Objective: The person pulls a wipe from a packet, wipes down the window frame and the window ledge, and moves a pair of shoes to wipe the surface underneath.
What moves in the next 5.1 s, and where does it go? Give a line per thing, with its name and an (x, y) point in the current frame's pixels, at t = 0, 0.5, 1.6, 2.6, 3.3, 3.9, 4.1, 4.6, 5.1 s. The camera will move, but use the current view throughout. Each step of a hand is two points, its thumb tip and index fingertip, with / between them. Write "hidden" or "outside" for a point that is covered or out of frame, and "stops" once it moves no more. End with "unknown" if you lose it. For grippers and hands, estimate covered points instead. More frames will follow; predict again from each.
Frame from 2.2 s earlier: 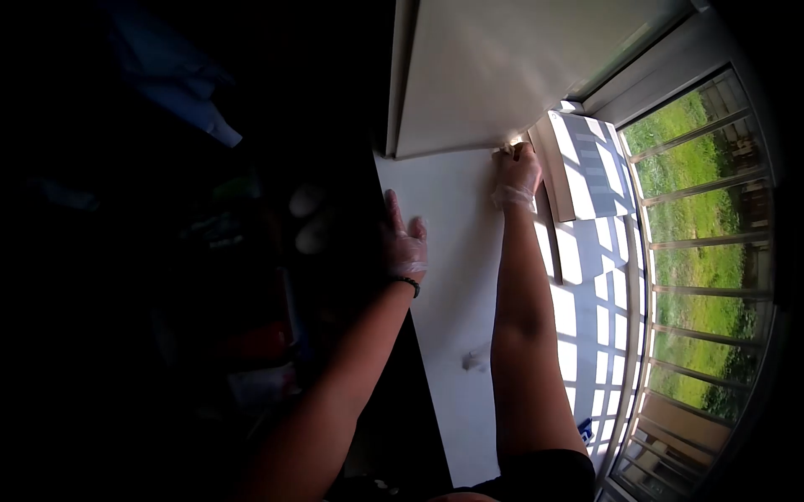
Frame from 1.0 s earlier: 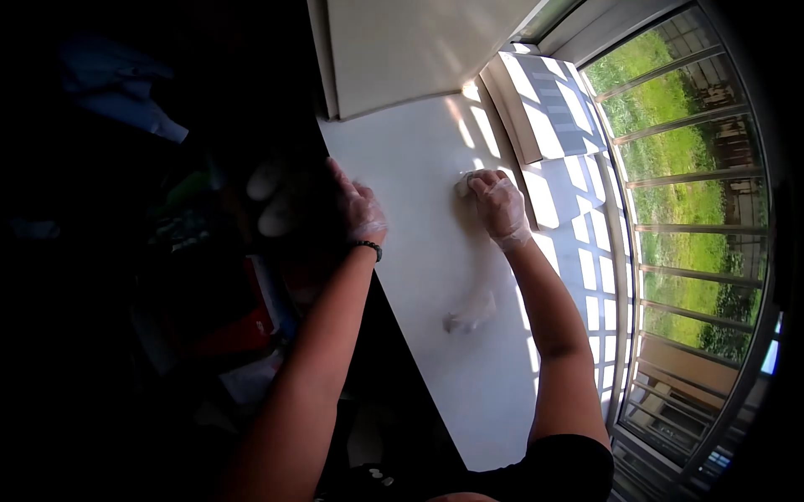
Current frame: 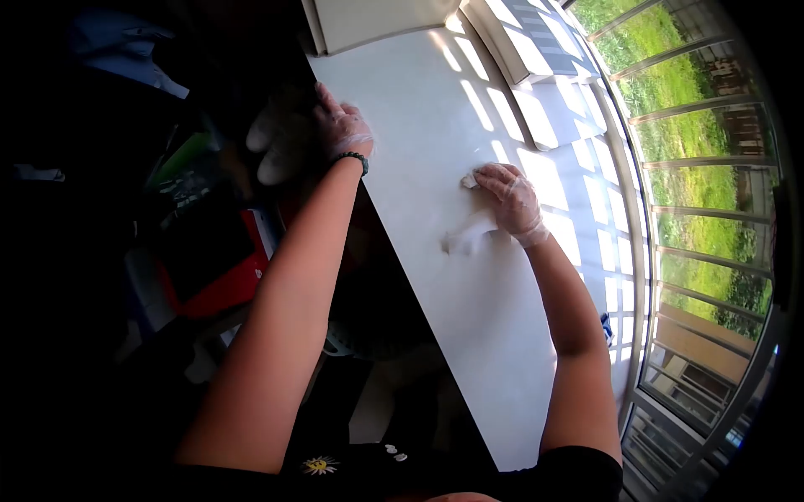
small crumpled grey wipe: (470, 181) (482, 117) (429, 286) (402, 224) (328, 127) (476, 427) (489, 363) (412, 211) (504, 418)
white wipe: (464, 240) (449, 283) (357, 371) (327, 354) (323, 357) (373, 313) (389, 284) (388, 295) (395, 280)
left hand: (344, 99)/(326, 96) (441, 291)/(442, 282) (355, 373)/(359, 370) (326, 367)/(331, 351) (323, 370)/(327, 355) (387, 324)/(384, 308) (407, 289)/(403, 276) (404, 298)/(404, 289) (402, 280)/(410, 278)
right hand: (497, 207)/(487, 192) (490, 120)/(487, 119) (437, 297)/(432, 294) (415, 228)/(400, 226) (329, 134)/(331, 135) (486, 431)/(476, 428) (499, 361)/(496, 358) (414, 222)/(409, 217) (510, 421)/(507, 420)

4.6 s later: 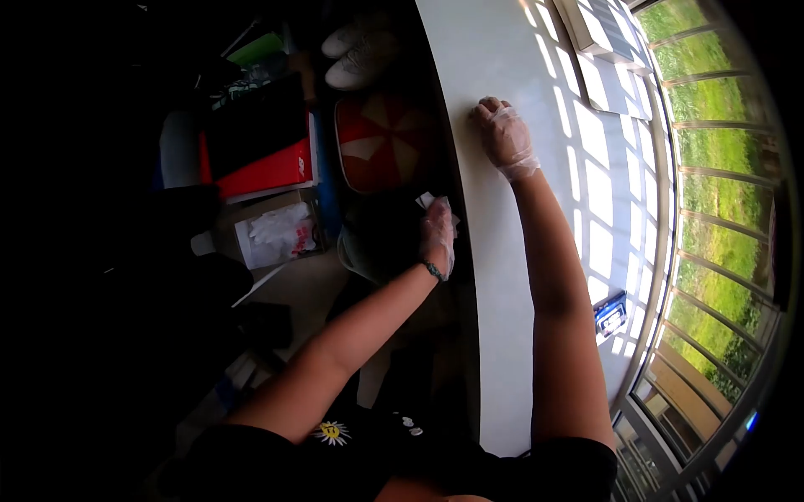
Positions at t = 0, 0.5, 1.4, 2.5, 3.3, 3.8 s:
small crumpled grey wipe: (480, 109) (511, 365) (600, 264) (536, 181) (548, 71) (642, 148)
white wipe: (428, 202) (444, 185) (456, 176) (448, 178) stops
left hand: (445, 204)/(446, 198) (452, 179)/(456, 186) (462, 168)/(463, 198) (454, 170)/(460, 202) stops
right hand: (480, 119)/(476, 114) (515, 370)/(513, 368) (604, 267)/(608, 265) (552, 177)/(549, 172) (551, 82)/(545, 76) (643, 154)/(646, 148)

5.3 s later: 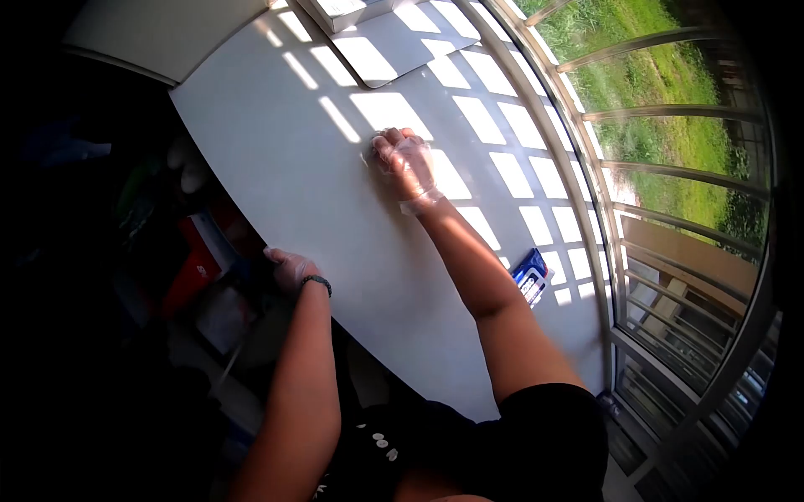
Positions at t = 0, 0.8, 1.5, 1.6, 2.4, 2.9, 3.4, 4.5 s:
small crumpled grey wipe: (372, 153) (470, 159) (385, 134) (357, 156) (471, 164) (502, 116) (440, 283) (505, 397)
blue and white wipes packet: (529, 279) (529, 279) (529, 279) (529, 279) (529, 279) (529, 279) (529, 279) (457, 313)
right hand: (383, 153)/(379, 147) (473, 155)/(469, 150) (391, 123)/(385, 125) (365, 152)/(359, 150) (477, 167)/(469, 163) (510, 105)/(506, 101) (443, 305)/(441, 304) (472, 358)/(488, 343)

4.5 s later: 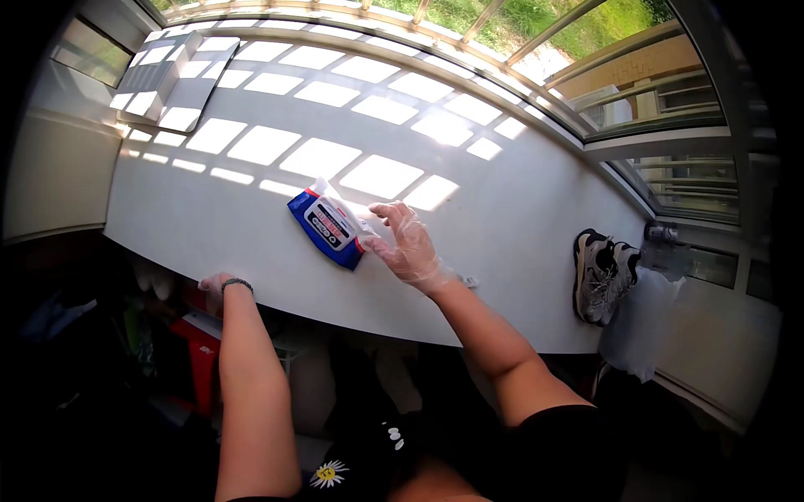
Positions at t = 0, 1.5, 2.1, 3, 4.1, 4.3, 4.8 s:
small crumpled grey wipe: (470, 282) (469, 191) (464, 207) (419, 192) (564, 183) (507, 148) (555, 190)
left hand: (204, 286)/(222, 296) (220, 293)/(216, 292) (207, 290)/(213, 290) (208, 286)/(215, 291) (202, 284)/(222, 286) (203, 286)/(221, 285) (202, 282)/(205, 277)
right hand: (389, 260)/(391, 234) (471, 193)/(467, 190) (470, 216)/(465, 214) (463, 188)/(460, 186) (559, 185)/(559, 181) (481, 158)/(486, 148) (546, 186)/(544, 181)

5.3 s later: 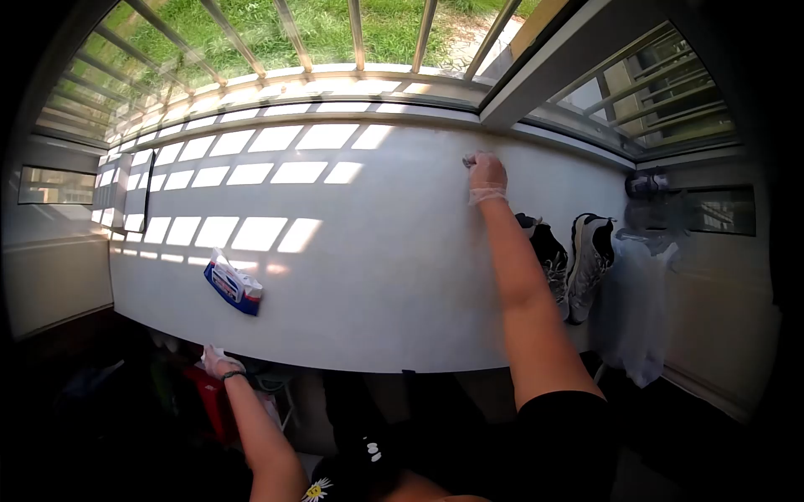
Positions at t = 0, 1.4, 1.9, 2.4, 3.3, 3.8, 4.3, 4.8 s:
small crumpled grey wipe: (469, 161) (389, 298) (474, 260) (494, 326) (430, 297) (236, 316) (430, 373) (283, 367)
white wipe: (211, 355) (268, 396) (308, 415) (319, 461) (325, 439) (338, 445) (335, 447) (338, 453)
blue and white wipes packet: (234, 284) (289, 384) (333, 408) (336, 449) (339, 424) (349, 429) (345, 433) (345, 437)
left hand: (209, 332)/(215, 333) (307, 399)/(276, 389) (348, 425)/(316, 408) (350, 455)/(323, 448) (355, 433)/(332, 428) (362, 435)/(344, 433) (359, 439)/(338, 436) (358, 442)/(341, 442)
right hand: (498, 163)/(495, 163) (401, 304)/(400, 303) (475, 269)/(473, 262) (491, 331)/(487, 324) (435, 295)/(433, 296) (244, 313)/(243, 311) (438, 375)/(433, 375) (290, 368)/(291, 367)

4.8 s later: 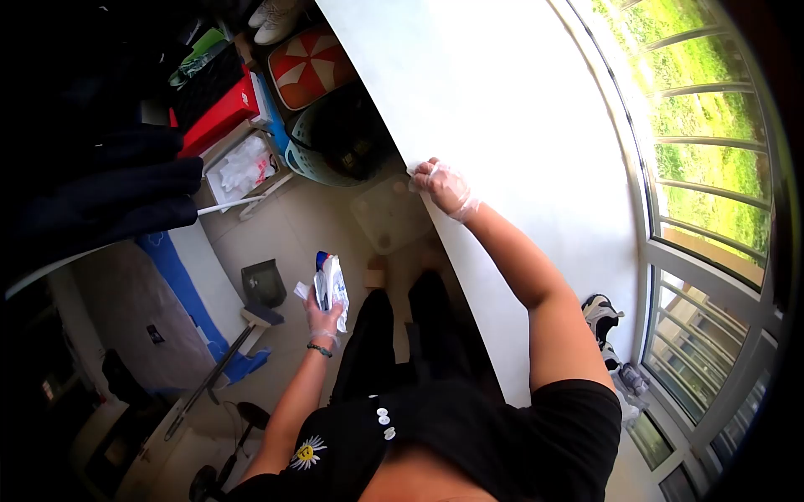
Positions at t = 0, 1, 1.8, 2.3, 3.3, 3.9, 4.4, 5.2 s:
small crumpled grey wipe: (415, 177) (554, 228) outside (378, 98) (542, 298) (417, 153) (469, 249) (452, 135)
white wipe: (303, 291) (307, 265) (227, 200) (244, 182) (311, 176) (234, 168) (270, 179) hidden
blue and white wipes packet: (330, 286) (337, 261) (250, 198) (270, 183) (339, 187) (260, 170) (297, 188) (261, 176)
left hand: (340, 303)/(315, 284) (346, 276)/(321, 258) (251, 213)/(241, 197) (270, 200)/(258, 180) (336, 206)/(329, 182) (262, 191)/(255, 169) (294, 206)/(287, 181) (262, 193)/(258, 175)
right hand: (422, 185)/(419, 185) (553, 227)/(552, 226) outside (382, 106)/(378, 106) (542, 300)/(546, 299) (430, 161)/(429, 158) (474, 251)/(474, 247) (453, 144)/(452, 141)

